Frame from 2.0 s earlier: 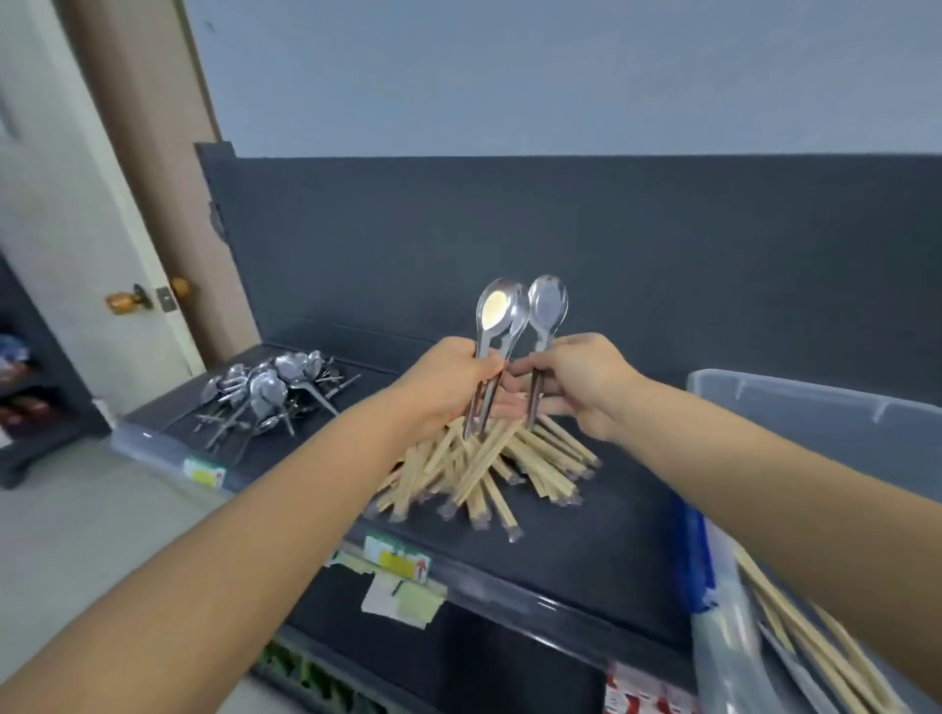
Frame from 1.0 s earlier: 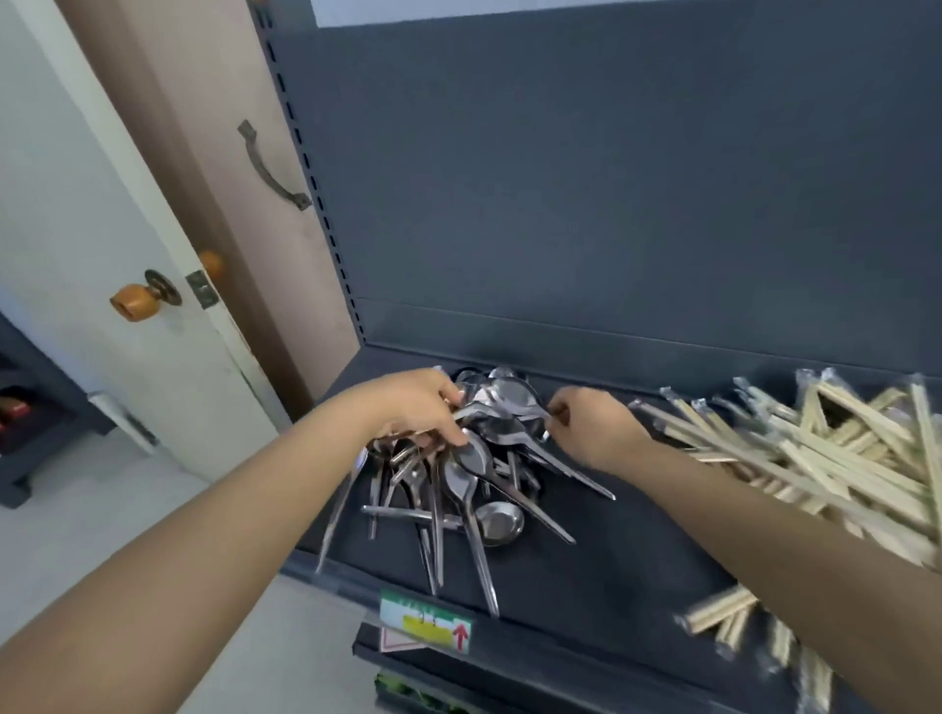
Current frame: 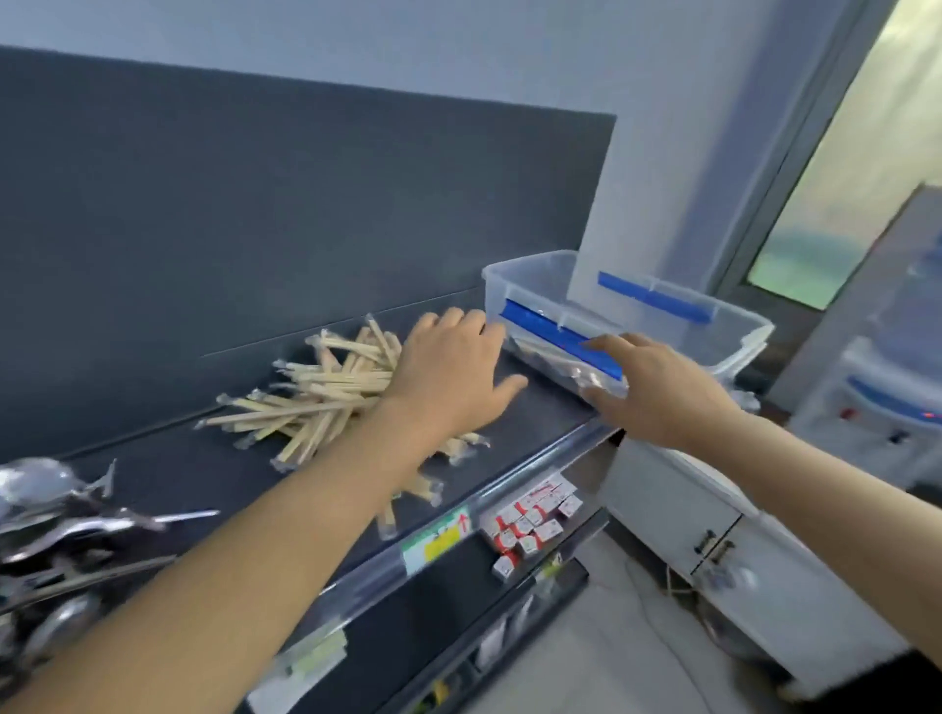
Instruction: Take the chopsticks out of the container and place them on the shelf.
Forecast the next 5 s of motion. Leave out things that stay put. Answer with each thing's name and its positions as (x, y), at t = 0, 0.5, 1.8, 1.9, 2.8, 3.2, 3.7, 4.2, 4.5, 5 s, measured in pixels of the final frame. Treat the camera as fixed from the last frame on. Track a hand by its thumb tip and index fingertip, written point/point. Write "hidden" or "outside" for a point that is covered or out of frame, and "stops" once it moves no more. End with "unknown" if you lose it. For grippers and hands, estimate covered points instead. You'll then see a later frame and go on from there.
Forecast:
bunch of wrapped chopsticks: hidden hidden (603, 332) (599, 309) (413, 413) (154, 524) (272, 396) (413, 386) hidden hidden
left hand: (529, 374)/(494, 340) (664, 313)/(632, 296) (595, 323)/(583, 335) (603, 301)/(601, 314) (410, 424)/(409, 440) (15, 618)/(51, 643) (280, 404)/(265, 413) (404, 358)/(387, 330) (564, 297)/(544, 277) (591, 372)/(565, 357)
right hand: (579, 379)/(581, 331) (681, 323)/(669, 301) (583, 314)/(592, 314) (577, 290)/(587, 294) (377, 375)/(390, 394) (133, 487)/(154, 492) (291, 353)/(295, 375) (424, 377)/(421, 350) (575, 294)/(566, 284) (619, 354)/(602, 346)

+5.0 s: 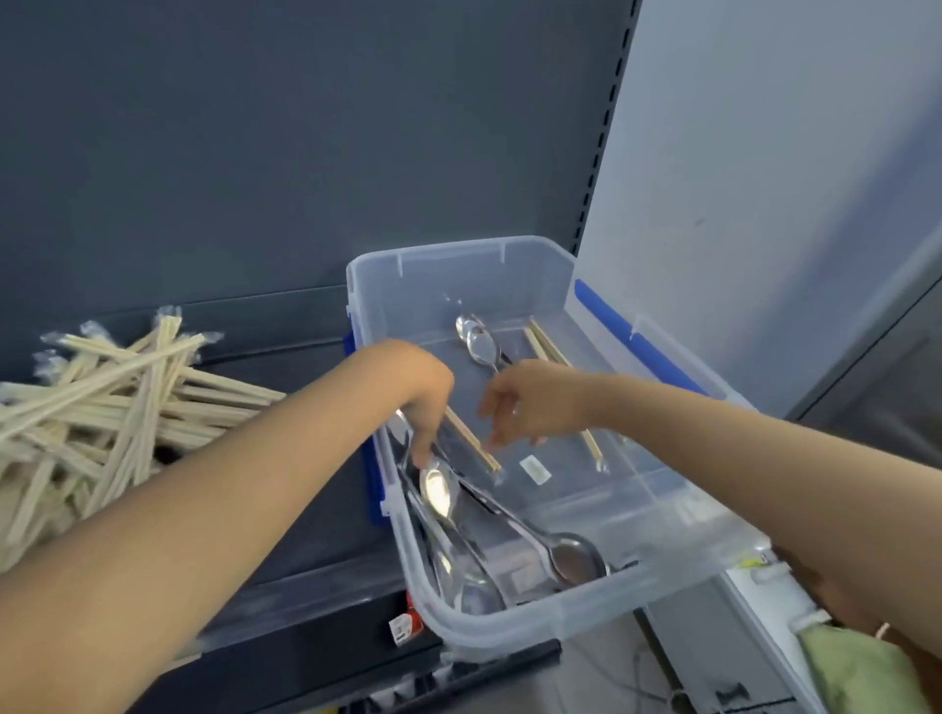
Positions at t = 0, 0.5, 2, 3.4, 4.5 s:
metal spoon: hidden hidden (201, 451) outside hidden
bunch of metal spoons: hidden (425, 455) (295, 338) outside hidden
left hand: (427, 467)/(424, 421) (425, 414)/(418, 420) (59, 387)/(40, 379) outside (355, 480)/(369, 406)
right hand: (481, 450)/(482, 420) (427, 441)/(422, 433) (224, 315)/(209, 341) outside (434, 477)/(440, 406)

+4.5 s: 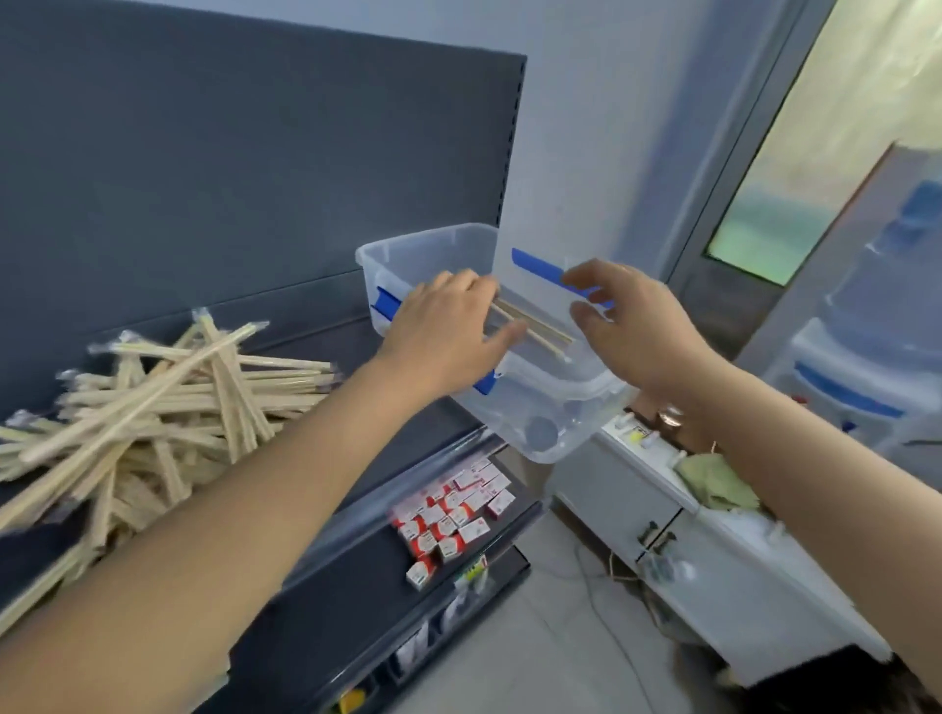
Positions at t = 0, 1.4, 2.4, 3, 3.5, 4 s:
metal spoon: hidden (528, 364) outside outside outside outside
bunch of metal spoons: hidden (523, 314) outside outside outside outside
left hand: (528, 317)/(495, 299) (507, 356)/(508, 344) outside outside outside outside
right hand: (574, 298)/(557, 275) (489, 312)/(508, 317) outside outside outside outside

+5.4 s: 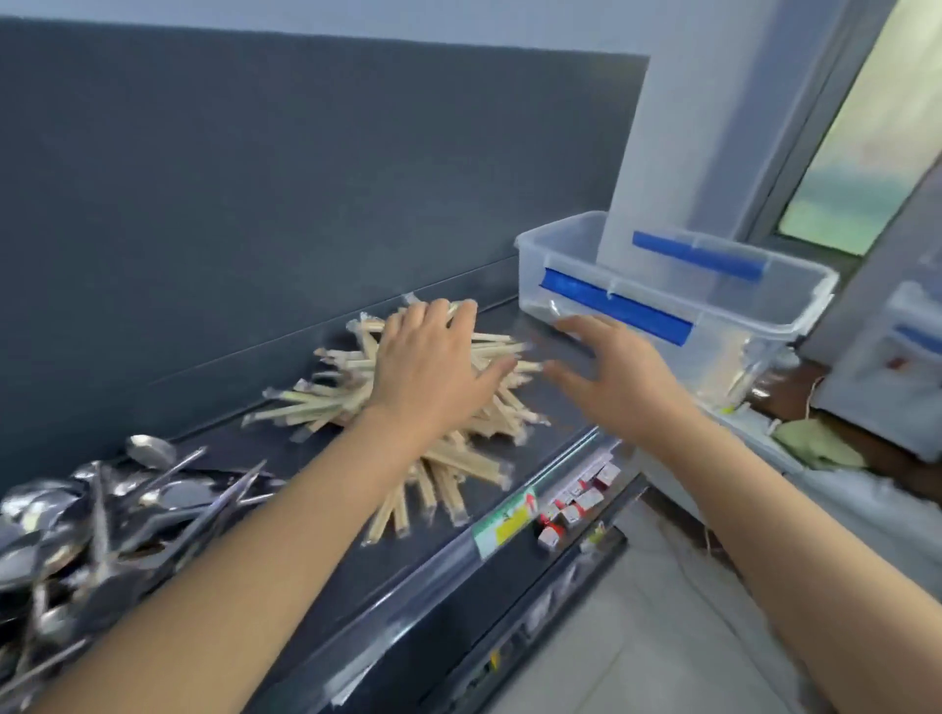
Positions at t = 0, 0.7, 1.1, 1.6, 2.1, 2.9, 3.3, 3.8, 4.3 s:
wrapped pair of chopsticks: hidden (632, 315) (633, 313) (629, 311) (687, 220) (503, 374) (399, 364) hidden hidden
small bunch of wrapped chopsticks: (656, 299) (656, 299) (655, 295) (619, 289) (632, 238) (452, 375) (379, 382) hidden hidden
left hand: (514, 354)/(467, 304) (651, 266)/(620, 260) (608, 317)/(585, 307) (618, 321)/(588, 323) (651, 232)/(645, 225) (486, 363)/(432, 356) (399, 354)/(365, 339) (486, 269)/(454, 281) (694, 280)/(666, 268)
right hand: (546, 362)/(550, 317) (710, 285)/(691, 266) (656, 288)/(658, 291) (622, 278)/(629, 284) (628, 226)/(632, 231) (458, 348)/(448, 332) (394, 368)/(370, 355) (508, 287)/(490, 252) (694, 295)/(674, 277)

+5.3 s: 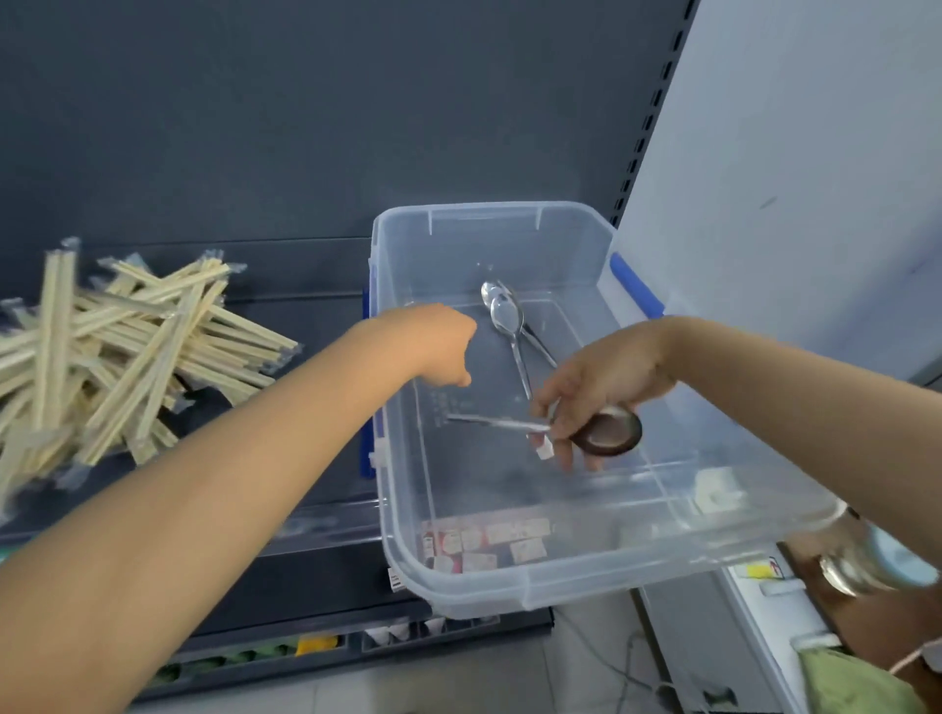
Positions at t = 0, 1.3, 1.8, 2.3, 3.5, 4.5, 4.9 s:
metal spoon: (514, 339) (476, 324) (400, 237) outside outside outside hidden
bunch of metal spoons: (559, 427) (485, 333) (450, 208) outside outside outside outside
left hand: (470, 374)/(461, 343) (445, 263)/(454, 267) (317, 203)/(323, 202) outside outside outside outside
right hand: (557, 441)/(549, 447) (465, 352)/(471, 340) (431, 220)/(430, 228) outside outside outside outside

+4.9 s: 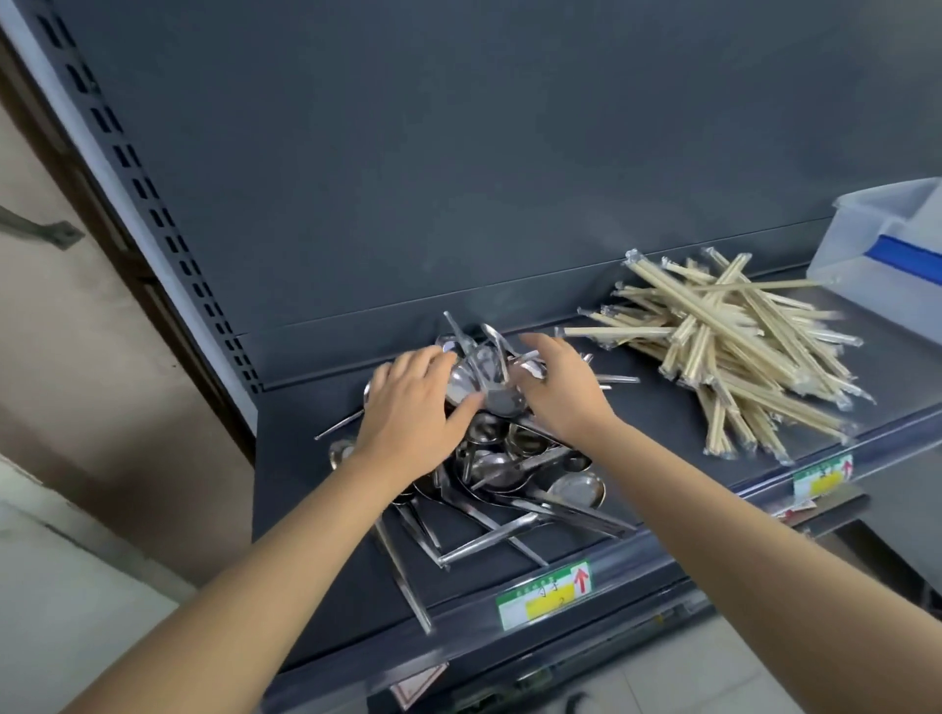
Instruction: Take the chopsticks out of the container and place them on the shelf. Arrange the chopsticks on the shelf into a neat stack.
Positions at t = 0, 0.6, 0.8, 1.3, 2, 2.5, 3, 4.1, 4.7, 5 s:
bundle of wrapped chopsticks: hidden (722, 319) (722, 319) (722, 319) (717, 309) (723, 293) (792, 279) (892, 328) (902, 343) (911, 349)
left hand: (478, 388)/(454, 348) (691, 341)/(642, 299) (752, 345)/(692, 303) (786, 350)/(711, 295) (751, 322)/(712, 270) (738, 311)/(724, 280) (806, 272)/(807, 285) (876, 329)/(865, 325) (819, 305)/(797, 295) (763, 320)/(741, 307)
right hand: (519, 362)/(520, 334) (708, 366)/(696, 338) (765, 375)/(751, 349) (794, 344)/(776, 314) (776, 284)/(748, 231) (776, 274)/(748, 266) (814, 317)/(814, 335) (883, 302)/(860, 298) outside/(876, 293) outside/(870, 310)

